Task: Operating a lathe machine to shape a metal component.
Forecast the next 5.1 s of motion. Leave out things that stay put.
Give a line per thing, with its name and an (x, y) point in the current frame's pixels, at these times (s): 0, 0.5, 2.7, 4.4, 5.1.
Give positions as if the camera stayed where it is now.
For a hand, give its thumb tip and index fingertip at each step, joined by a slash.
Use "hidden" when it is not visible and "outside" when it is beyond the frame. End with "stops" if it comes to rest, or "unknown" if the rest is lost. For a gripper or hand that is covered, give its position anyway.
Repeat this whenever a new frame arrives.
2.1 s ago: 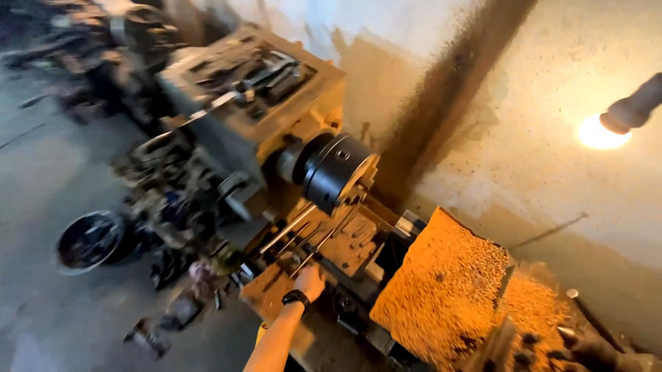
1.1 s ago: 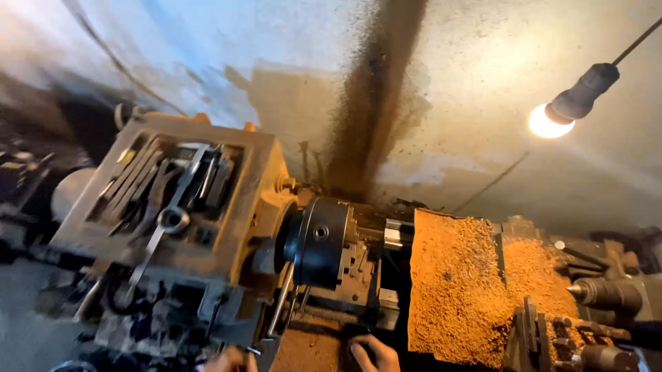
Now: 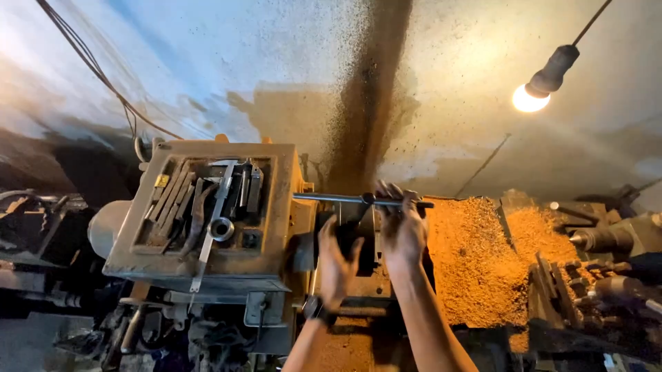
T-handle chuck key: (368, 199) (362, 206) (356, 214) (346, 215) (341, 218)
left hand: (355, 244)/(339, 222) (357, 227)/(358, 206) unknown
right hand: (409, 195)/(398, 192) (307, 176)/(319, 176) (308, 186)/(302, 180) (362, 142)/(349, 145) (276, 261)/(282, 252)

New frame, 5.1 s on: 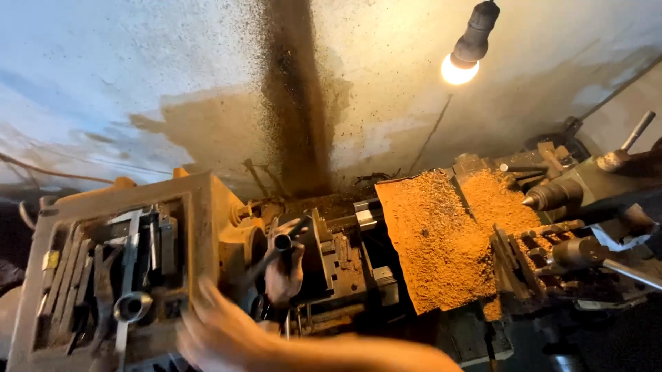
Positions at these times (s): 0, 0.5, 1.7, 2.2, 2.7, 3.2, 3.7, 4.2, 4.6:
T-handle chuck key: (282, 243) (277, 243) (287, 243) (296, 238) (312, 227) (312, 227) (278, 260) (285, 253) (286, 248)
shiny metal ring workpiece: (132, 308) (132, 308) (132, 308) (132, 308) (136, 310) (188, 295) (373, 271) (336, 245) (333, 249)
right hand: (211, 321)/(217, 308) (234, 259)/(233, 245) (201, 232)/(206, 226) (296, 313)/(284, 301) (133, 352)/(98, 317) (170, 354)/(162, 301) (375, 267)/(376, 254) (341, 250)/(340, 238) (338, 254)/(334, 245)

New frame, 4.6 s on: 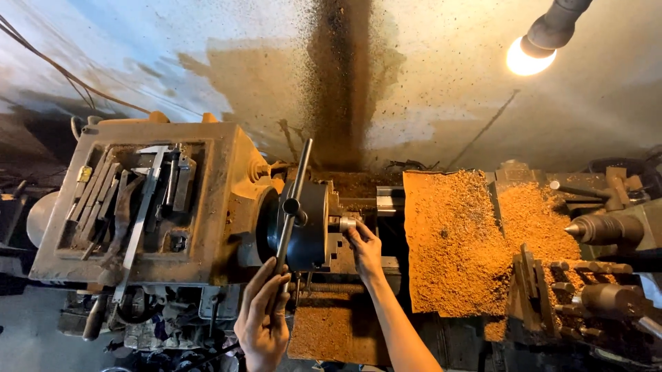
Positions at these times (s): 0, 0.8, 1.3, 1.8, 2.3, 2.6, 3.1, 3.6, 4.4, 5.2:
T-handle chuck key: (292, 207) (287, 210) (284, 212) (294, 209) (286, 208) (282, 206) (287, 205) (288, 207) (344, 253) (414, 269)
left hand: (281, 290)/(277, 275) (348, 150)/(351, 130) (208, 270)/(211, 248) (206, 209)/(218, 201) (368, 205)/(364, 199) (289, 306)/(289, 291) (200, 196)/(215, 183) (264, 134)/(266, 142) (291, 224)/(298, 215) (234, 307)/(226, 312)
right hand: (350, 229)/(349, 219) (365, 228)/(360, 225) (360, 227)/(355, 224) (354, 228)/(353, 222) (353, 231)/(352, 224) (353, 228)/(350, 221) (352, 228)/(350, 221) (370, 198)/(376, 181) (336, 273)/(346, 251) (401, 258)/(407, 262)

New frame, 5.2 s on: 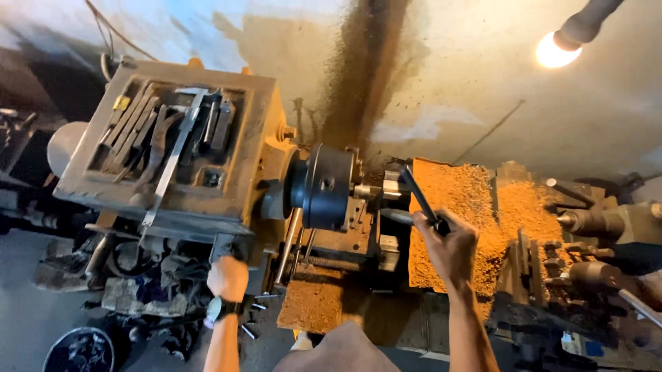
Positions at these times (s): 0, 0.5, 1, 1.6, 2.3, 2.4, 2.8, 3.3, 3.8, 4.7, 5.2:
T-handle chuck key: (434, 221) (434, 235) (429, 236) (428, 322) (409, 188) (397, 179) (389, 189) (390, 196) (406, 297) (421, 287) (422, 291)
left hand: (239, 262)/(230, 265) (229, 273)/(221, 257) (326, 198)/(320, 178) (323, 135)/(315, 141) (308, 246)/(306, 228) (304, 253)/(300, 236) (232, 270)/(217, 265) (232, 268)/(224, 264) (242, 261)/(235, 269) (328, 204)/(317, 176) (344, 155)/(324, 142)
right hand: (420, 215)/(423, 222) (420, 226)/(420, 232) (417, 228)/(417, 235) (417, 304)/(417, 304) (400, 184)/(409, 191) (389, 178)/(398, 184) (377, 186)/(387, 190) (380, 195)/(392, 200) (390, 282)/(396, 291) (404, 273)/(407, 279) (407, 277)/(409, 281)

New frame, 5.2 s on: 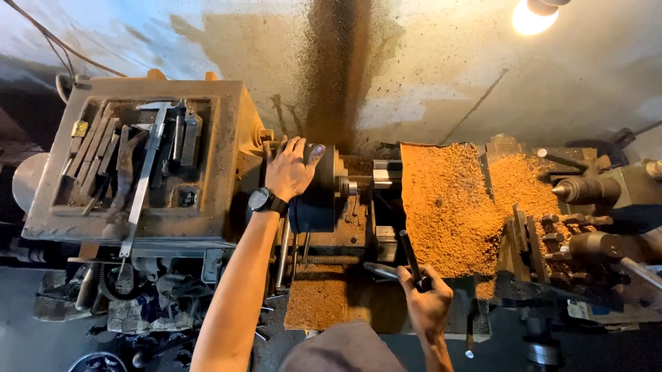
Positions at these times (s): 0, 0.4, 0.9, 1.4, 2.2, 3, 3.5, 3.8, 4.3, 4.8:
T-handle chuck key: (419, 281) (403, 256) (363, 228) (392, 264) (379, 321) (391, 311) (396, 308) (395, 306) (397, 279) (363, 229)
left hand: (322, 150)/(301, 138) (322, 150)/(301, 140) (309, 163)/(304, 149) (304, 211)/(299, 195) (237, 273)/(228, 278) (314, 270)/(313, 249) (338, 257)/(337, 237) (333, 249)/(332, 231) (330, 200)/(321, 177) (329, 190)/(312, 167)
right hand: (402, 269)/(405, 273) (401, 245)/(395, 240) (366, 218)/(359, 214) (385, 257)/(378, 257) (367, 317)/(364, 297) (381, 305)/(379, 288) (385, 303)/(385, 289) (385, 301)/(384, 288) (386, 271)/(383, 260) (361, 221)/(356, 222)

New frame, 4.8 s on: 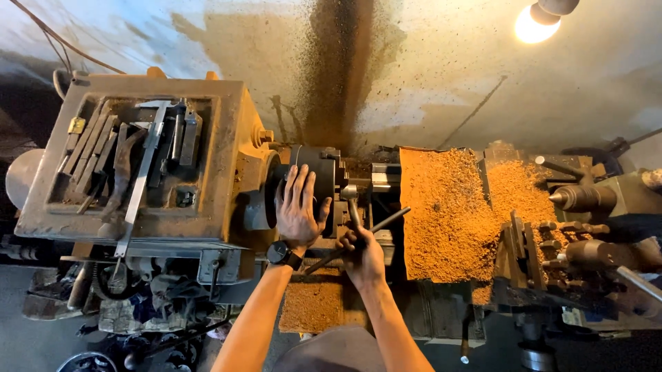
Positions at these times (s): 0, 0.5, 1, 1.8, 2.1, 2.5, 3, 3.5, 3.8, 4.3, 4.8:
T-handle chuck key: (360, 236) (361, 230) (377, 276) (388, 299) (387, 300) (387, 300) (389, 300) (389, 298) (386, 280) (363, 255) (359, 264)
left hand: (327, 197)/(311, 172) (327, 196)/(312, 172) (296, 240)/(287, 228) (231, 277)/(221, 286) (227, 290)/(212, 273) (255, 277)/(243, 267) (314, 265)/(312, 245) (314, 254)/(313, 237) (324, 217)/(319, 196) (333, 200)/(319, 173) (333, 198)/(319, 172)
right hand: (359, 228)/(353, 228) (362, 220)/(360, 223) (371, 269)/(370, 274) (377, 291)/(373, 269) (377, 293)/(373, 270) (376, 293)/(372, 271) (379, 292)/(374, 290) (379, 291)/(377, 292) (374, 275)/(374, 274) (349, 252)/(354, 253) (345, 260)/(350, 260)

